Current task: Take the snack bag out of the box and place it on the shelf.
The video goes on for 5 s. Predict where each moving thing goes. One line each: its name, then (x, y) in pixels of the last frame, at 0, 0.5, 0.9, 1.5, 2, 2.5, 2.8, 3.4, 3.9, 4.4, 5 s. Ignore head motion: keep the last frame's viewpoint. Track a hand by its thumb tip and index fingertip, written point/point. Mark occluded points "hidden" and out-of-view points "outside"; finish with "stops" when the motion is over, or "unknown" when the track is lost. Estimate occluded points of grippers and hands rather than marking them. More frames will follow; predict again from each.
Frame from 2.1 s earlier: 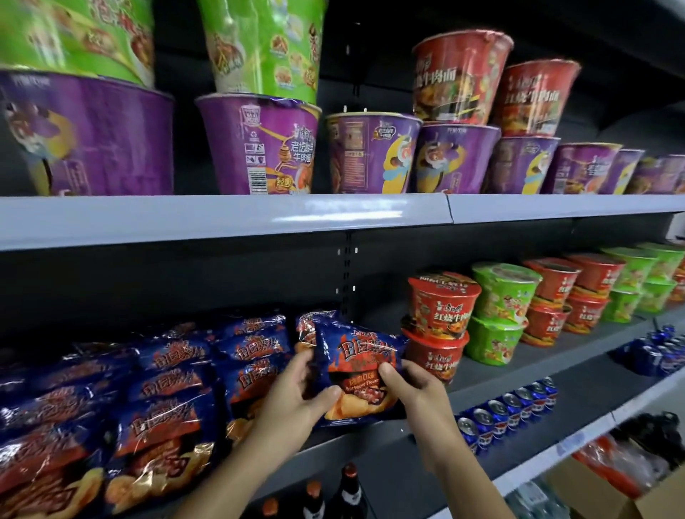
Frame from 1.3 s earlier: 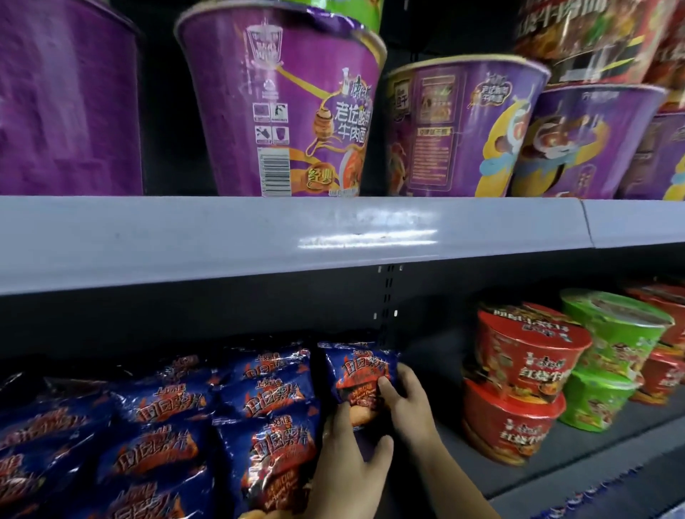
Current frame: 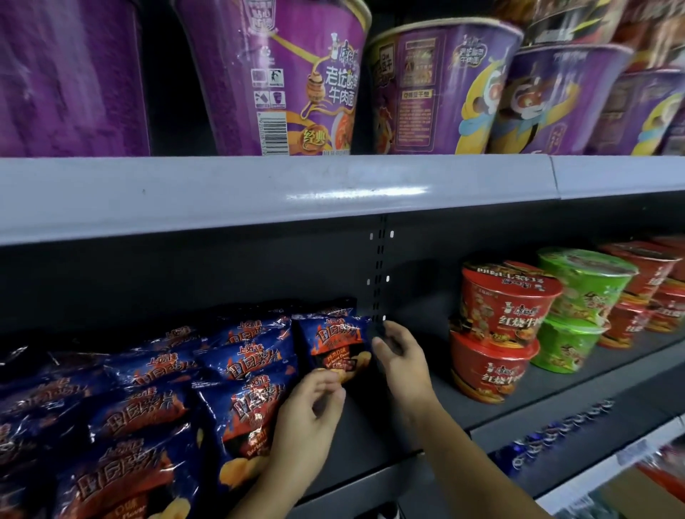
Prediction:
blue snack bag: hidden hidden hidden outside outside outside outside outside (401, 462) (381, 422) (362, 401)
left hand: (341, 394)/(344, 378) (392, 418)/(402, 422) outside outside outside outside outside outside (388, 421)/(359, 382) (344, 401)/(311, 351) (367, 401)/(353, 369)
right hand: (375, 340)/(380, 322) (444, 365)/(434, 367) outside outside outside outside outside outside (433, 433)/(415, 411) (414, 401)/(408, 380) (426, 400)/(419, 365)

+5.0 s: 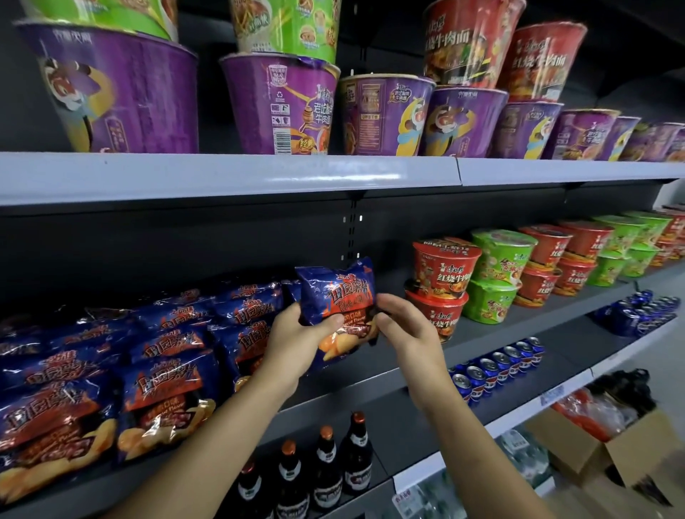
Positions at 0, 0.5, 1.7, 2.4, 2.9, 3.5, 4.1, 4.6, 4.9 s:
blue snack bag: (338, 310) (360, 338) (317, 310) (314, 305) stops
left hand: (341, 321)/(332, 303) (350, 343)/(339, 335) (313, 329)/(311, 320) (434, 400)/(428, 406) outside outside outside outside outside
right hand: (380, 317)/(376, 297) (381, 340)/(383, 320) (336, 316)/(343, 301) (449, 364)/(447, 371) outside outside outside outside outside

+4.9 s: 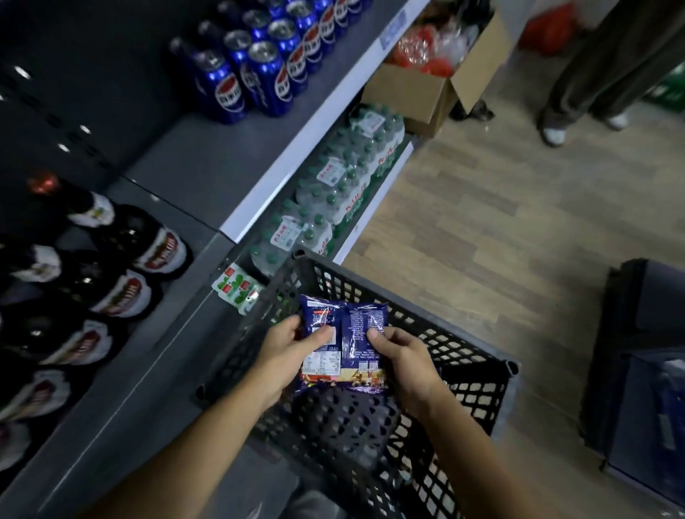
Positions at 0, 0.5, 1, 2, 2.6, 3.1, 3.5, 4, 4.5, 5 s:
blue snack bag: (344, 345) (214, 234) hidden hidden hidden hidden hidden hidden hidden hidden
left hand: (332, 334)/(327, 323) (210, 218)/(210, 206) unknown
right hand: (364, 336)/(365, 338) (284, 213)/(291, 214) unknown

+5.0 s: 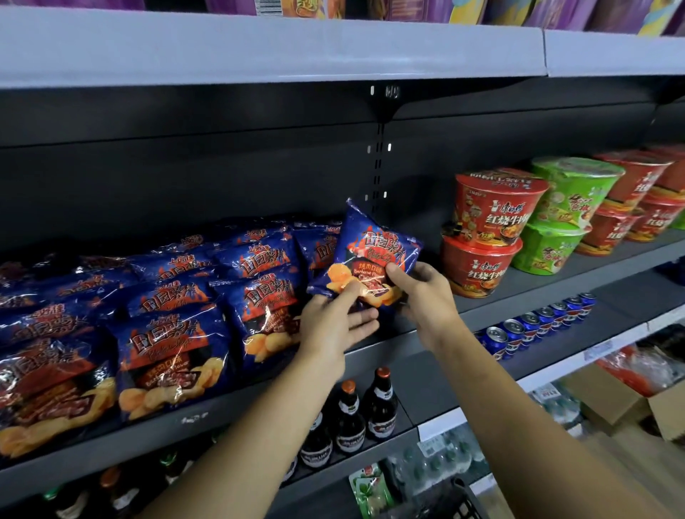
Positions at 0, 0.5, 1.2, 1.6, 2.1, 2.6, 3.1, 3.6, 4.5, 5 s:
blue snack bag: (367, 260) (351, 279) (343, 278) (339, 262) stops
blue snack bag: hidden hidden hidden hidden outside outside outside outside outside (485, 405)
left hand: (360, 283)/(359, 289) (343, 303)/(354, 312) (347, 311)/(352, 320) (382, 314)/(389, 321) outside outside outside outside outside (499, 439)/(465, 397)
right hand: (386, 268)/(390, 265) (367, 277)/(369, 262) (363, 272)/(374, 262) (432, 276)/(429, 286) outside outside outside outside outside (500, 419)/(494, 410)

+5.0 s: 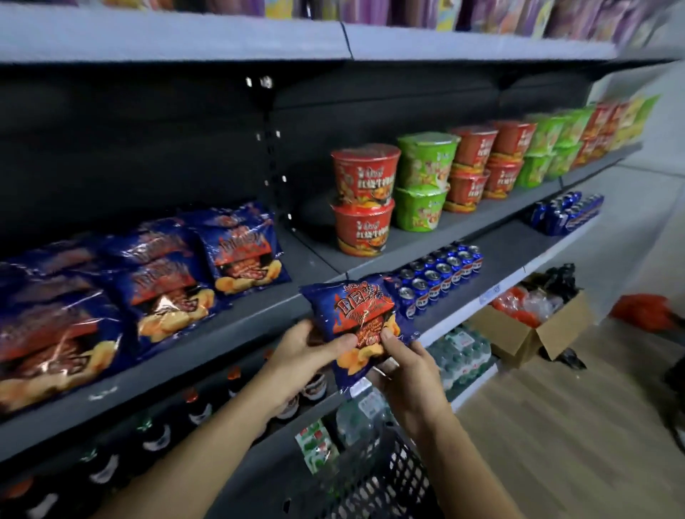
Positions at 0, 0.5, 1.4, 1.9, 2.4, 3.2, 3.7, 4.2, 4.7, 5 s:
blue snack bag: (359, 324) (264, 288) (264, 271) (255, 254) (242, 265) (241, 265) (237, 268) (237, 254) stops
left hand: (360, 340)/(346, 324) (270, 298)/(267, 284) (265, 283)/(252, 268) (247, 270)/(223, 249) (230, 281)/(206, 263) (228, 282)/(203, 258) (214, 275)/(192, 262) (315, 293)/(306, 301) outside outside
right hand: (372, 333)/(376, 334) (292, 288)/(293, 287) (293, 272)/(293, 267) (282, 253)/(282, 244) (266, 265)/(267, 262) (269, 262)/(271, 255) (275, 261)/(286, 255) (382, 276)/(377, 287) outside outside

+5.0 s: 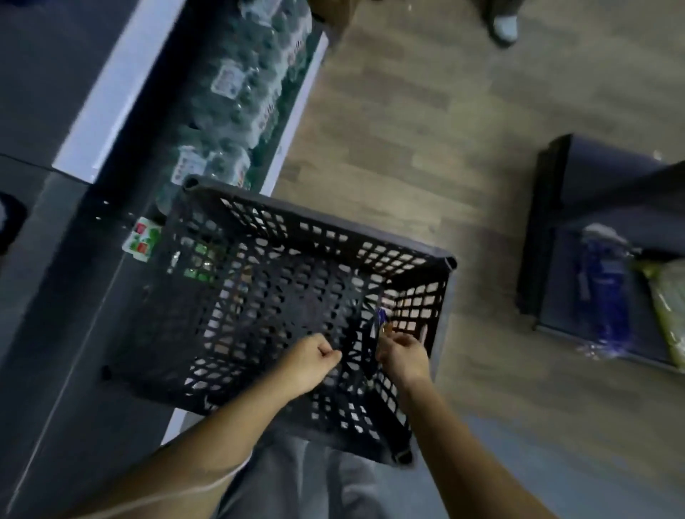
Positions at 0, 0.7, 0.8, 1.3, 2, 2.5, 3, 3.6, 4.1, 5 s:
blue snack bag: (382, 323) (378, 325) (374, 321) (319, 286) outside hidden hidden hidden hidden hidden
left hand: (340, 350)/(330, 362) (323, 333)/(315, 340) (325, 332)/(314, 329) (286, 286)/(288, 290) unknown
right hand: (380, 340)/(380, 343) (368, 338)/(368, 342) (364, 329)/(367, 334) (327, 289)/(319, 285) unknown

